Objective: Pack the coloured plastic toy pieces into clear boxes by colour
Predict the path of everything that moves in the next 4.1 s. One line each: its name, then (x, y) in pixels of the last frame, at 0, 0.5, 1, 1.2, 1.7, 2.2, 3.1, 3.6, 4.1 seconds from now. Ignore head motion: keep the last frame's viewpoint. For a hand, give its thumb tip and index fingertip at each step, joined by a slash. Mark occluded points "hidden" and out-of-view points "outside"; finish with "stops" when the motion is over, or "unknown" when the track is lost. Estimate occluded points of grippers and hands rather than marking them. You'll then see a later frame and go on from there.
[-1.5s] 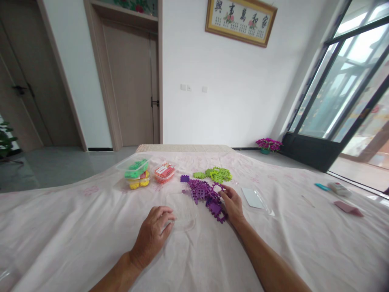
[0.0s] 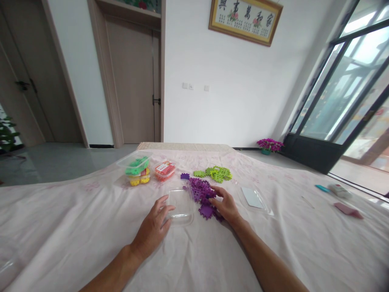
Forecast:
purple ring gear: hidden (220, 187) (222, 192) (221, 191) (193, 194) (179, 209) stops
dark purple toothed frame: hidden (209, 199) (209, 199) (209, 199) hidden hidden (209, 199) (208, 196) (183, 186)
right hand: (212, 199)/(211, 187) (223, 189)/(223, 180) (226, 191)/(224, 183) (224, 189)/(225, 183) (198, 193)/(197, 186) (211, 191)/(206, 187) (214, 198)/(211, 195) (213, 194)/(212, 193) (190, 188)/(187, 181)

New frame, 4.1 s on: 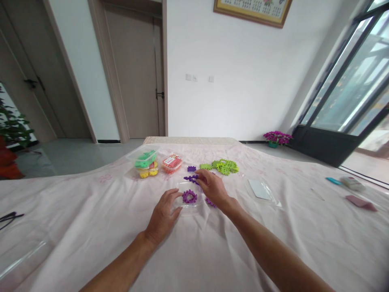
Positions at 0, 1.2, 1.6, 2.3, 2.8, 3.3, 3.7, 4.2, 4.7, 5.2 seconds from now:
dark purple toothed frame: (192, 178) (188, 185) (187, 193) (185, 195) (186, 194) (185, 195) (185, 194) (185, 193) (184, 195) (182, 192)
left hand: (179, 206)/(183, 195) (182, 209)/(185, 205) stops
right hand: (199, 180)/(195, 174) (194, 182)/(189, 179) (187, 191)/(189, 191) (190, 191)/(192, 191) (195, 195)/(190, 191) (192, 199)/(194, 196) (190, 198)/(193, 196) (194, 187)/(192, 189) (188, 195)/(185, 196) (217, 178)/(210, 176)

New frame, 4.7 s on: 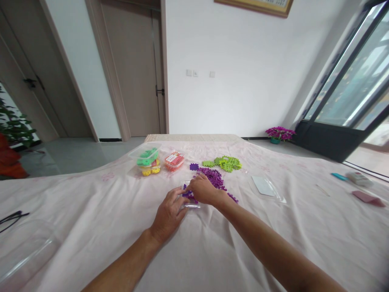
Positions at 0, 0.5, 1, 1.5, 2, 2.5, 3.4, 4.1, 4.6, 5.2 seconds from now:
purple toothed frame: hidden hidden hidden (221, 190) (219, 192) (219, 191) (218, 178) (181, 183) (181, 186) (182, 190)
left hand: (186, 206)/(189, 203) (185, 207)/(189, 204) (183, 204)/(186, 203) (183, 204)/(186, 199) (181, 202)/(182, 193) (181, 202)/(183, 194) (180, 202)/(183, 194) (181, 203)/(182, 190) (181, 202)/(184, 193) (181, 203)/(185, 194)
right hand: (192, 193)/(188, 193) (221, 175)/(214, 174) (221, 182)/(214, 175) (223, 186)/(219, 184) (222, 191)/(220, 184) (226, 188)/(222, 184) (218, 174)/(216, 174) (186, 182)/(185, 185) (186, 183)/(185, 184) (186, 188)/(186, 188)

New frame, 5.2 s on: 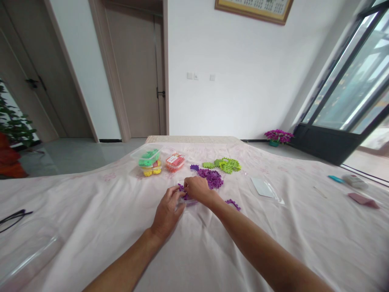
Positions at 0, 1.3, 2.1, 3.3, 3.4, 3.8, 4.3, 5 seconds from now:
solid purple gear: hidden (217, 209) (216, 206) (214, 187) (212, 179) (193, 180) (190, 186) (189, 186)
purple square toothed frame: (233, 204) (233, 204) (230, 208) (214, 200) stops
right hand: (187, 188)/(187, 188) (223, 204)/(219, 202) (220, 208)/(214, 201) (217, 185)/(217, 185) (216, 181)/(215, 180) (197, 181)/(192, 180) (193, 188)/(188, 183) (194, 185)/(192, 186)

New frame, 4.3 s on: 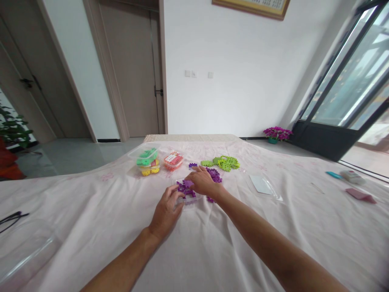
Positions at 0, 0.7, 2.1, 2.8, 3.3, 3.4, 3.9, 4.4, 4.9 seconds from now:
purple square toothed frame: (210, 199) (210, 199) (215, 194) (208, 182) (193, 179) (189, 181) stops
right hand: (191, 187)/(186, 182) (192, 183)/(190, 185) (214, 206)/(210, 191) (213, 183)/(213, 184) (199, 180)/(193, 179) (195, 180)/(191, 181) (190, 184)/(190, 187) (216, 176)/(217, 169) (215, 184)/(215, 176)

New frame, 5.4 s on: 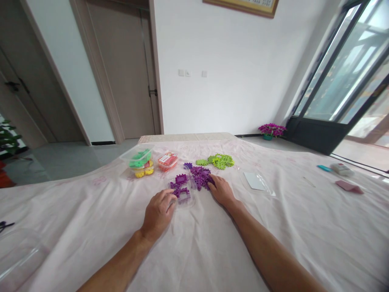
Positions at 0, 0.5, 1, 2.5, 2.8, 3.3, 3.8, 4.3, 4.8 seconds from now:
right hand: (210, 183)/(209, 175) (210, 185)/(205, 180) (209, 184)/(207, 183) (212, 178)/(212, 177) (212, 179)/(211, 177) (211, 180)/(210, 178) (211, 182)/(208, 179) (209, 183)/(206, 185) (204, 189)/(203, 184)

